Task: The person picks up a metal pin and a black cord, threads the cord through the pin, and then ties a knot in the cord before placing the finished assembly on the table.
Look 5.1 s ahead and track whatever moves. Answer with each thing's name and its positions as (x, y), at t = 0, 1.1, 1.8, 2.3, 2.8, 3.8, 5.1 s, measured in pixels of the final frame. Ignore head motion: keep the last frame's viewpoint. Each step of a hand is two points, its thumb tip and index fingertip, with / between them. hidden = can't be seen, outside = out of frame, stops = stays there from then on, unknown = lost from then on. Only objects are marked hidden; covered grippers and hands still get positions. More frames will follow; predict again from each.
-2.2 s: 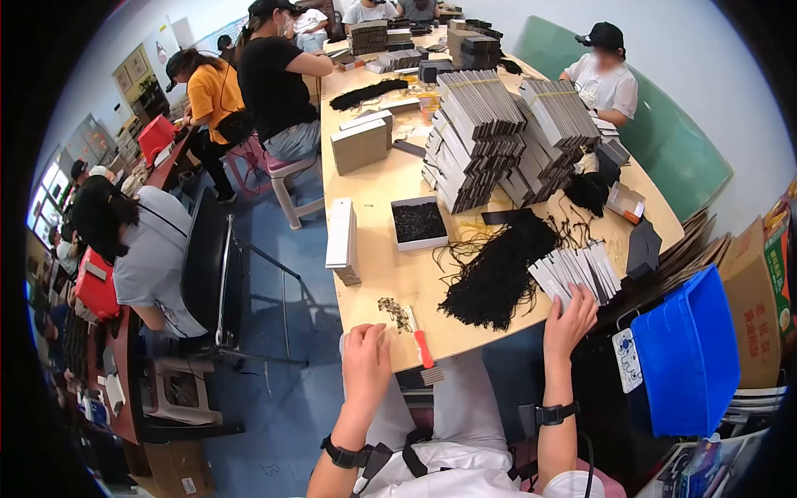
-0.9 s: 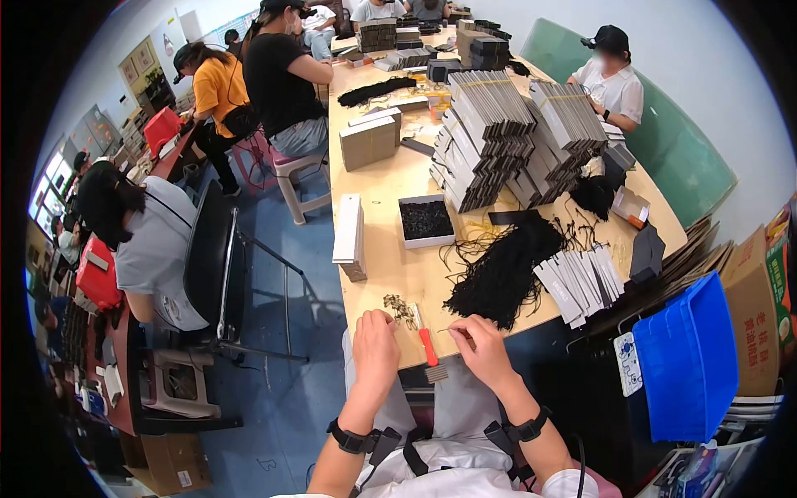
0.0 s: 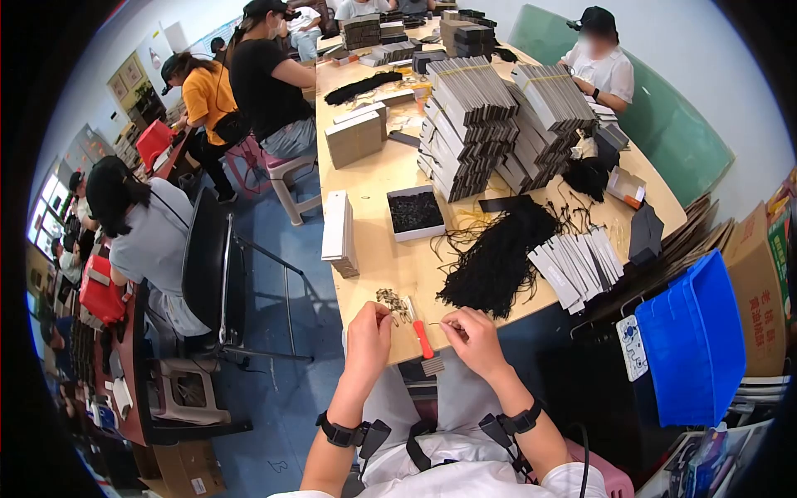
black cord: (438, 324) (439, 331) (430, 340) (428, 341) (429, 338) (442, 377) (455, 387)
small metal pin: (391, 314) (408, 327) (421, 337) (423, 340) (380, 328) hidden hidden
left hand: (388, 316)/(383, 314) (406, 329)/(404, 323) (417, 342)/(407, 324) (419, 345)/(415, 336) (374, 329)/(375, 329) (422, 360)/(424, 363) (451, 386)/(450, 384)
right hand: (445, 325)/(449, 325) (446, 336)/(450, 336) (435, 341)/(437, 338) (436, 343)/(435, 342) (482, 345)/(479, 341) (460, 394)/(463, 390) (462, 384)/(460, 380)

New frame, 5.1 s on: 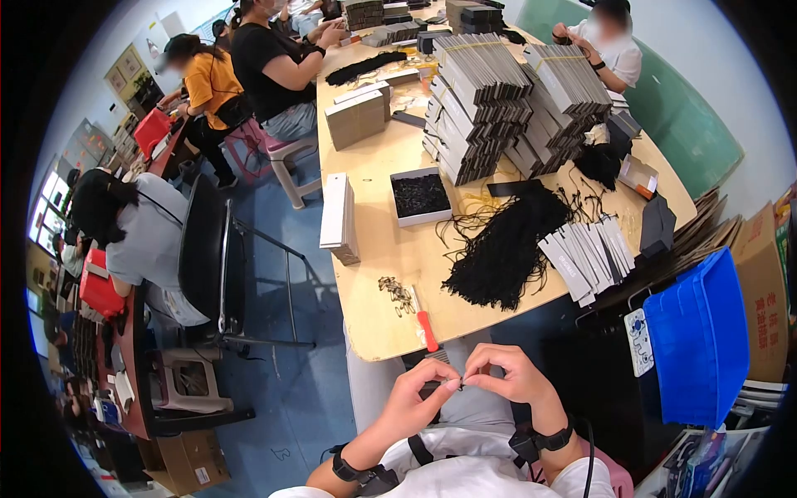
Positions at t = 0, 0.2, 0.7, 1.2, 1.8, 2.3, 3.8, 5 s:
black cord: (461, 385) (463, 386) (462, 386) (456, 376) (450, 375) (446, 387) (439, 366) (444, 367)
left hand: (456, 383)/(456, 381) (457, 386)/(456, 382) (457, 384)/(454, 379) (445, 370)/(448, 367) (455, 382)/(456, 374) (440, 389)/(446, 389) (435, 369)/(434, 363) (440, 372)/(439, 368)
right hand: (468, 382)/(467, 377) (467, 383)/(466, 376) (463, 382)/(463, 377) (467, 372)/(468, 369) (464, 372)/(465, 368) (453, 387)/(459, 378) (460, 364)/(462, 356) (454, 371)/(453, 361)

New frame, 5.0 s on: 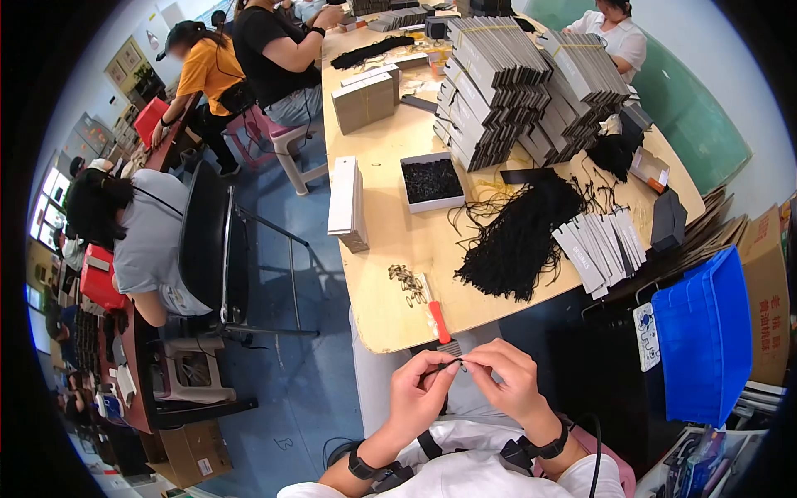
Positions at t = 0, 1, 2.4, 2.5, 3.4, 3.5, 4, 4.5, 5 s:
right hand: (469, 365)/(469, 355) (469, 365)/(472, 358) (469, 366)/(473, 361) (468, 367)/(472, 361) (472, 369)/(469, 360) (475, 370)/(472, 361) (483, 371)/(480, 367) (484, 366)/(481, 360) (477, 377)/(481, 370)

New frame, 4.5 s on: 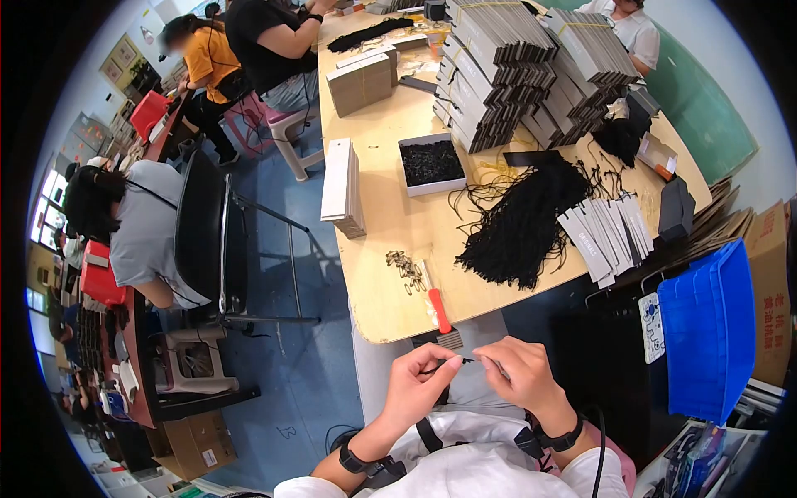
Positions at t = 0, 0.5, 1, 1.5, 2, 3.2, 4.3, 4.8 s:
black cord: (467, 360) (467, 361) (468, 361) (468, 363) (474, 369) (466, 371) (455, 378) (449, 390)
left hand: (458, 361)/(458, 360) (457, 362)/(457, 361) (461, 362)/(462, 361) (462, 364)/(464, 362) (462, 365)/(463, 369) (448, 367)/(450, 367) (395, 360)/(392, 382) (403, 369)/(385, 389)
right hand: (486, 359)/(483, 353) (479, 370)/(482, 364) (480, 365)/(482, 363) (469, 370)/(472, 352) (469, 375)/(469, 360) (471, 375)/(474, 367) (490, 383)/(493, 376) (489, 395)/(490, 389)

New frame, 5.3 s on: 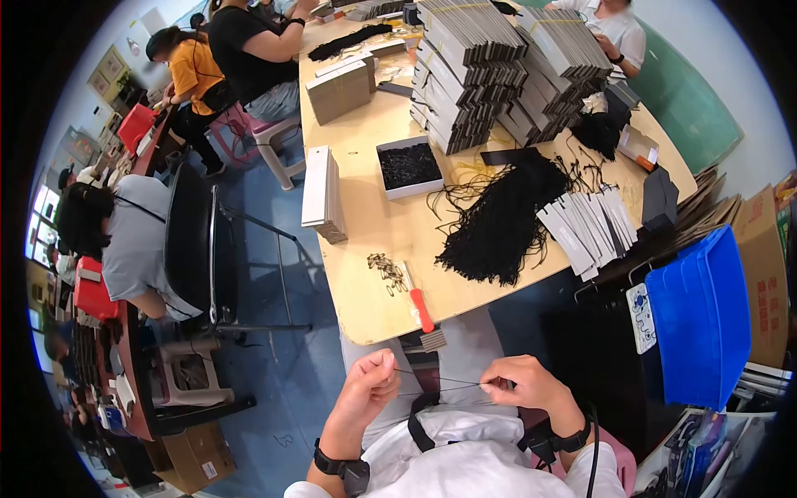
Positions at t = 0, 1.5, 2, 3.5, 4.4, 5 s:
black cord: (446, 380) (458, 354) (461, 358) (460, 398) hidden hidden
gray paper tag: hidden hidden hidden hidden (515, 322) (563, 233)
left hand: (390, 356)/(382, 375) (424, 361)/(431, 354) (437, 367)/(437, 366) (478, 405)/(469, 394) (419, 301)/(410, 291) (393, 322)/(389, 312)
right hand: (486, 388)/(487, 385) (476, 359)/(477, 357) (475, 361)/(476, 359) (473, 407)/(467, 377) (511, 341)/(526, 308) (562, 242)/(576, 223)

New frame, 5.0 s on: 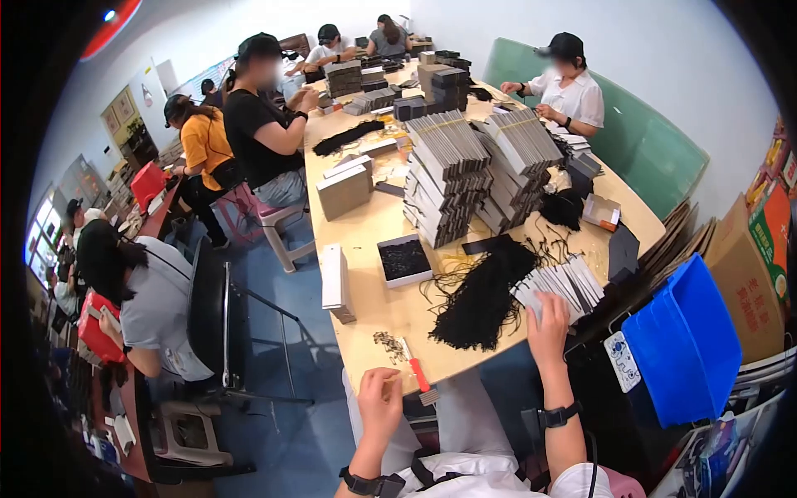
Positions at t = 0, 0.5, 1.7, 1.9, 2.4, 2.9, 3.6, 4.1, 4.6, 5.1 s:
black cord: hidden (469, 326) (415, 380) (413, 379) (415, 379) (417, 380) (418, 376) stops
left hand: (396, 382)/(393, 374) (391, 361)/(383, 356) (398, 377)/(398, 371) (401, 380)/(398, 370) (404, 379)/(395, 365) (407, 381)/(397, 371) (409, 381)/(400, 371) (411, 382)/(401, 372) (414, 383)/(407, 373) (418, 378)/(417, 374)
right hand: (529, 309)/(538, 293) (474, 336)/(464, 328) (422, 384)/(424, 380) (421, 384)/(423, 380) (422, 381)/(424, 378) (422, 382)/(424, 379) (425, 380)/(426, 377) (427, 381)/(430, 379) (425, 379)/(425, 376) (425, 376)/(423, 374)

